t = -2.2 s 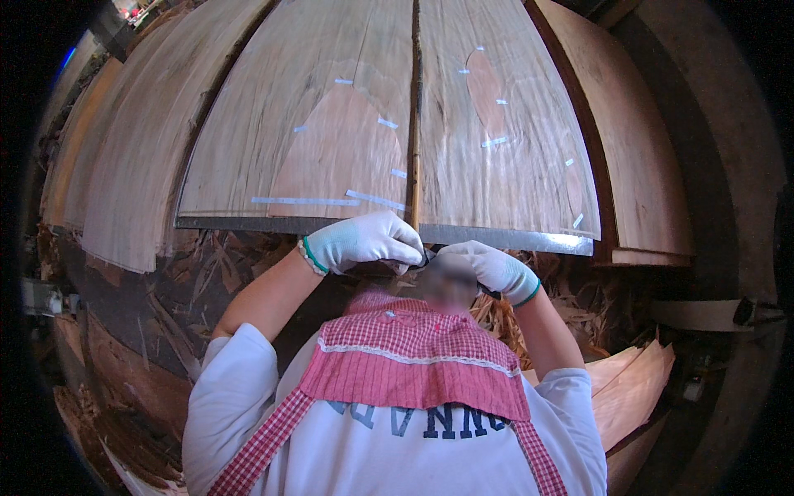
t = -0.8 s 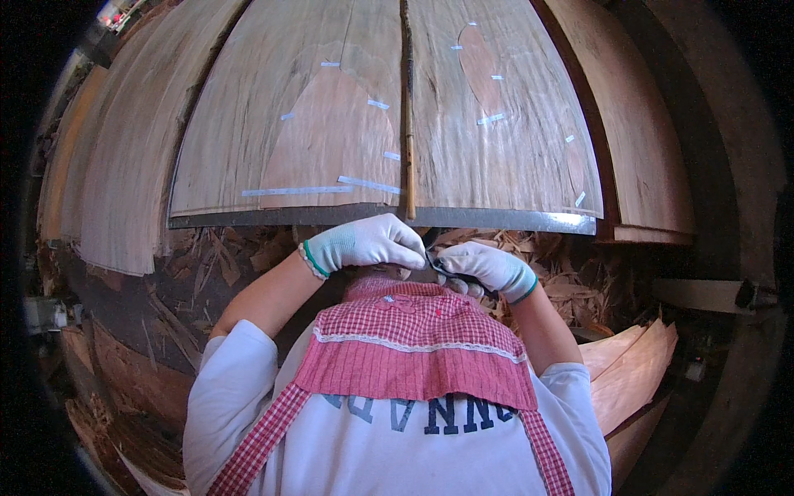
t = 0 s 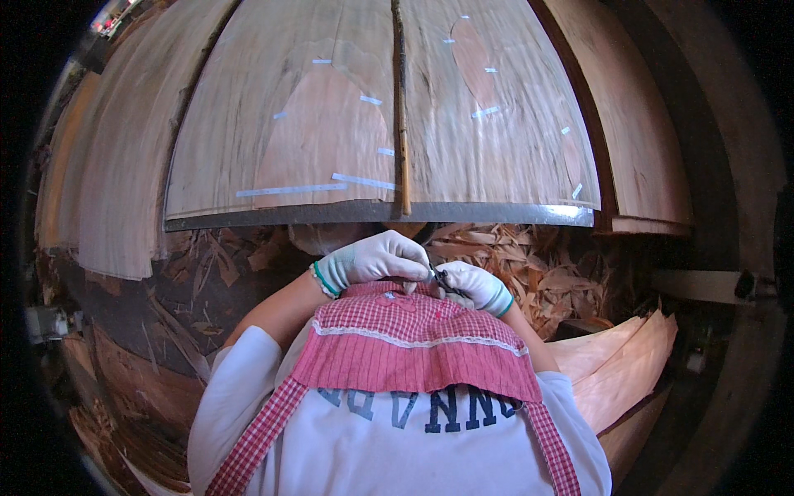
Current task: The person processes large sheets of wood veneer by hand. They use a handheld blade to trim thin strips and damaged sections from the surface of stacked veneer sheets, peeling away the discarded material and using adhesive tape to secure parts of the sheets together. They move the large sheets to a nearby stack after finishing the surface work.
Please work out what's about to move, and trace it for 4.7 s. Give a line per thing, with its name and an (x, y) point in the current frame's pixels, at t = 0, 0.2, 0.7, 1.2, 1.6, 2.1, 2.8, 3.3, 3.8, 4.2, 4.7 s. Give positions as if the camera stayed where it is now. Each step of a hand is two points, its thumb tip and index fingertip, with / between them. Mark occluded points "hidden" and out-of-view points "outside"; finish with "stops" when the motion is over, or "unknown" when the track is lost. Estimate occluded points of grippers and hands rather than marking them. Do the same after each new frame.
black utility knife: (449, 285) (448, 285) (450, 283) (461, 274) (463, 276) (471, 246) (457, 255) stops
long steel knife blade: hidden hidden hidden (431, 249) (433, 252) (421, 218) (406, 187) (408, 191) stops
left hand: (424, 274)/(428, 281) (426, 273)/(430, 280) (424, 271)/(429, 275) (423, 248)/(426, 250) (425, 257)/(428, 251) (412, 236)/(418, 215) (426, 205)/(430, 204) (428, 210)/(430, 210) (426, 212)/(430, 212) (427, 215)/(435, 220) (429, 213)/(438, 215)
right hand: (446, 273)/(434, 290) (448, 271)/(436, 290) (447, 264)/(437, 283) (454, 252)/(440, 264) (447, 255)/(436, 257) (460, 227)/(459, 233) (458, 232)/(446, 235) (450, 234)/(435, 246) (450, 239)/(435, 255) stops

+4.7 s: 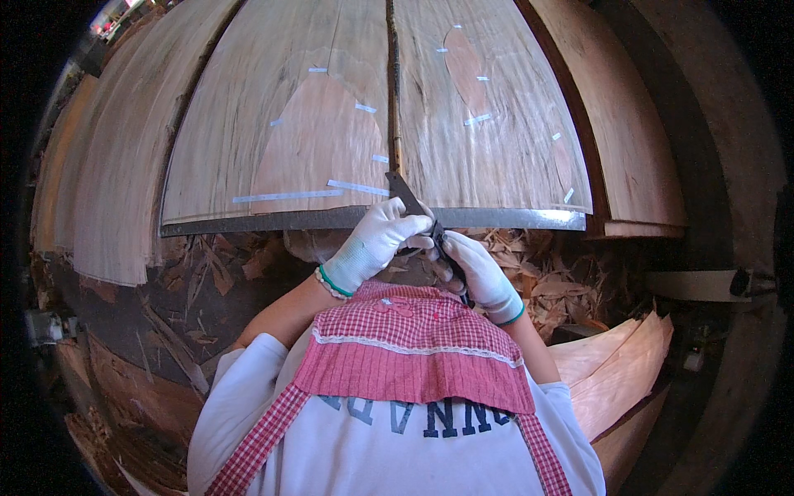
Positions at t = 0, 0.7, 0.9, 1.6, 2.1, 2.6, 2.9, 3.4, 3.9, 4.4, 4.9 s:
black utility knife: (452, 263) (462, 264) (503, 242) (457, 231) (458, 253) (446, 248) (446, 242) (446, 243) (445, 236) (433, 250) (428, 252)
long steel knife blade: (408, 198) (412, 204) (392, 189) (426, 223) (418, 212) (421, 179) (422, 154) (420, 162) (433, 188) hidden hidden
left hand: (423, 217)/(432, 219) (427, 217)/(435, 220) (414, 201)/(422, 200) (416, 233)/(423, 210) (421, 205)/(422, 198) (422, 170)/(418, 148) (419, 142)/(411, 120) (415, 150)/(410, 130) (435, 190)/(438, 181) (433, 204)/(436, 203) (429, 206)/(430, 203)
right hand: (449, 239)/(434, 256) (464, 242)/(447, 258) (493, 243)/(500, 241) (441, 233)/(442, 226) (455, 235)/(451, 236) (447, 225)/(433, 228) (448, 218)/(433, 221) (448, 217)/(432, 219) (444, 215)/(435, 218) (426, 232)/(428, 226) (431, 230)/(444, 224)

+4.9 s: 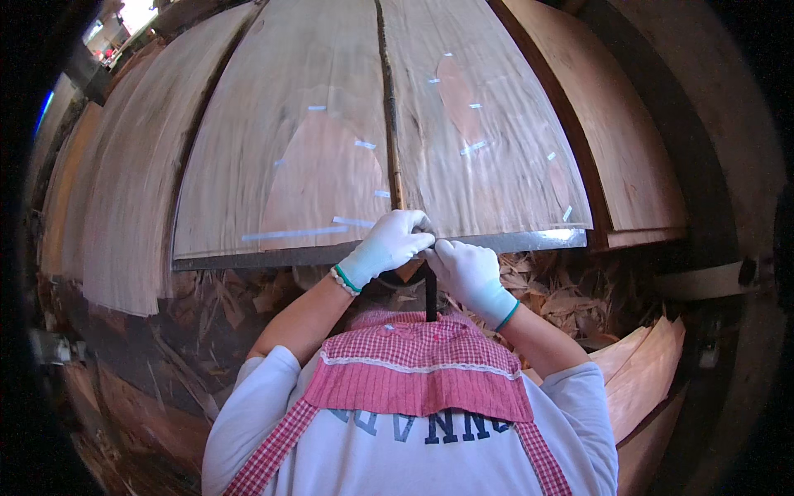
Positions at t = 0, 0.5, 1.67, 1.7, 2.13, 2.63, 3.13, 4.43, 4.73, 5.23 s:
black utility knife: (431, 283) (428, 285) (460, 277) (459, 276) (472, 272) (490, 249) (490, 253) (432, 261) (440, 283) (442, 258)
long bamboo stick: (390, 103) (390, 103) (390, 108) (391, 108) (386, 105) (344, 94) (281, 140) (303, 123) stops
left hand: (429, 239)/(430, 236) (429, 242)/(425, 237) (406, 234)/(385, 202) (408, 237)/(386, 203) (406, 232)/(390, 209) (365, 235)/(362, 237) (297, 271)/(299, 279) (383, 243)/(378, 235) (431, 242)/(425, 236) (430, 239)/(424, 238)
right hand: (432, 262)/(444, 254) (426, 261)/(440, 255) (459, 248)/(446, 255) (459, 248)/(447, 255) (472, 243)/(463, 252) (479, 256)/(494, 255) (477, 237)/(476, 236) (425, 244)/(413, 232) (429, 254)/(423, 244) (424, 250)/(422, 234)

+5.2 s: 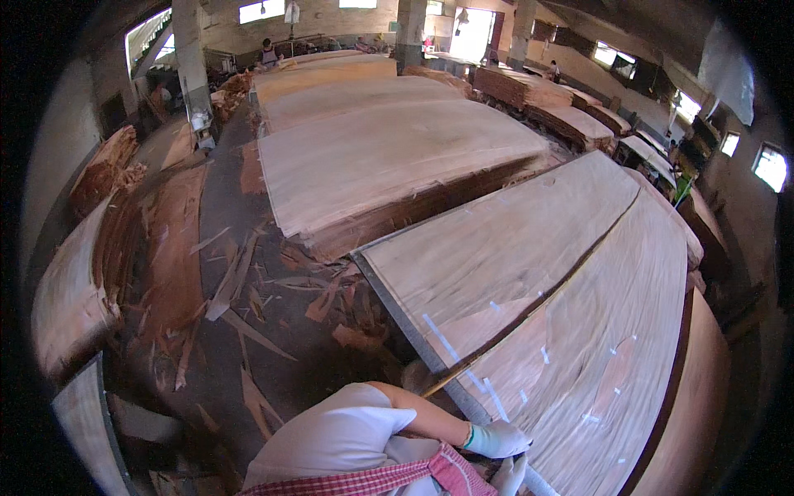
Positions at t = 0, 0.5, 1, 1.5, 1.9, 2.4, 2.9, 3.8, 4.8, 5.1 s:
black utility knife: (511, 464) (507, 460) (505, 460) (529, 447) (525, 459) (518, 465) outside (512, 479) (500, 476) (498, 474)
long steel knife blade: hidden hidden hidden (532, 417) (536, 425) (495, 441) (505, 447) (545, 440) (527, 454) hidden
left hand: (522, 448)/(518, 444) (525, 444)/(515, 438) (528, 437)/(524, 436) (541, 408)/(542, 407) (536, 426)/(537, 426) (522, 443)/(518, 449) (518, 445)/(523, 442) (556, 426)/(560, 419) (525, 454)/(525, 456) (523, 452)/(523, 452)
right hand: (509, 449)/(516, 440) (507, 452)/(512, 441) (507, 459)/(509, 448) (526, 440)/(526, 436) (538, 448)/(529, 447) (529, 454)/(513, 460) outside (522, 470)/(512, 467) (510, 465)/(508, 462) (515, 463)/(524, 464)

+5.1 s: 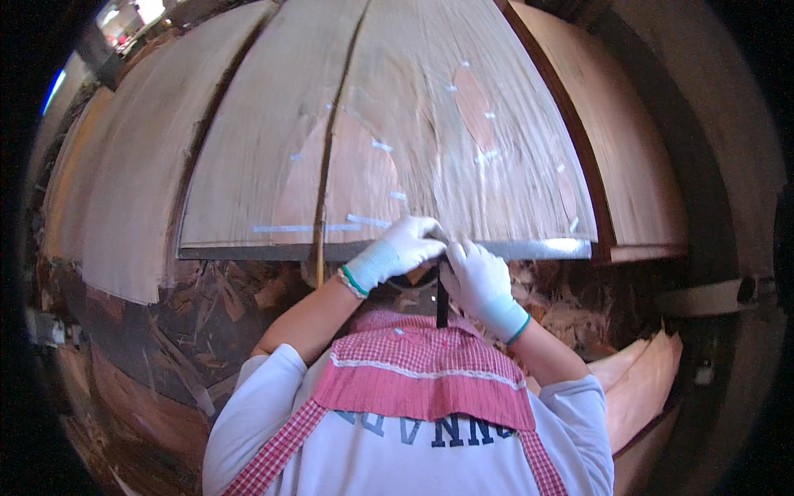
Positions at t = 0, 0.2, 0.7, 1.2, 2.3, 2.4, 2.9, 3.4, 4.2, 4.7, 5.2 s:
black utility knife: (443, 288) (443, 287) (441, 282) (440, 280) (473, 249) (475, 248) (445, 243) (414, 227) (435, 184) (395, 223) (386, 204)
long bamboo stick: (331, 124) (331, 124) (331, 124) (331, 124) (324, 104) (314, 103) (273, 139) (275, 140) (303, 206) (283, 271) (462, 274)
large tape-patched veneer sheet: (387, 104) (387, 104) (387, 104) (387, 104) (387, 104) (387, 104) (387, 104) (382, 104) (398, 86) (390, 92) (423, 89)
left hand: (442, 247)/(443, 246) (443, 247)/(443, 244) (442, 243)/(441, 238) (439, 241)/(440, 239) (318, 214)/(314, 219) (306, 216)/(302, 225) (286, 262)/(281, 269) (207, 238)/(188, 242) (319, 293)/(325, 295) (289, 259)/(291, 267) (401, 264)/(394, 264)
right hand: (445, 265)/(454, 258) (444, 263)/(459, 262) (441, 260)/(456, 258) (440, 259)/(451, 254) (460, 245)/(448, 266) (460, 244)/(445, 260) (438, 240)/(423, 253) (401, 239)/(393, 248) (418, 178)/(418, 179) (373, 214)/(380, 219) (383, 196)/(393, 197)

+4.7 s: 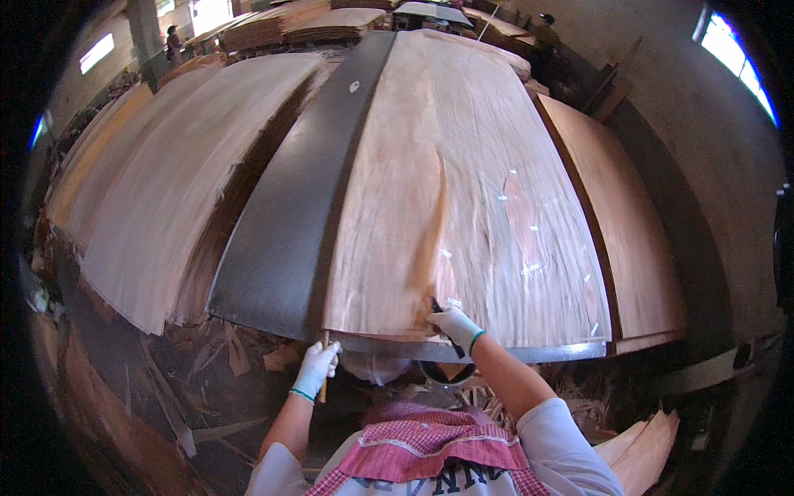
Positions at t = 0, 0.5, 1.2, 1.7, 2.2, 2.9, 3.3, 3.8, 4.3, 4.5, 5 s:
black utility knife: (447, 326) (448, 311) (670, 296) (697, 305) (709, 304) (706, 305) (704, 302) (693, 307) (690, 308) stops
long bamboo stick: (325, 353) (502, 376) (657, 359) (691, 349) (705, 340) hidden hidden hidden (694, 336) stops
large tape-patched veneer sheet: (434, 186) (496, 199) (614, 227) (643, 230) (665, 253) (670, 256) (670, 259) (662, 264) (649, 273) (643, 274) (641, 275)
left hand: (337, 345)/(338, 353) (450, 364)/(441, 363) (536, 342)/(540, 344) (588, 314)/(586, 313) (596, 302)/(589, 299) (633, 311)/(624, 309) (637, 310)/(633, 308) (637, 324)/(629, 325) (625, 329)/(621, 330) (618, 332)/(616, 333) (618, 330)/(614, 336)
right hand: (426, 315)/(432, 321) (448, 304)/(453, 304) (665, 292)/(658, 293) (691, 304)/(689, 307) (704, 302)/(703, 305) (704, 304)/(702, 303) (703, 301)/(703, 300) (692, 308)/(694, 304) (688, 307)/(690, 305) stops

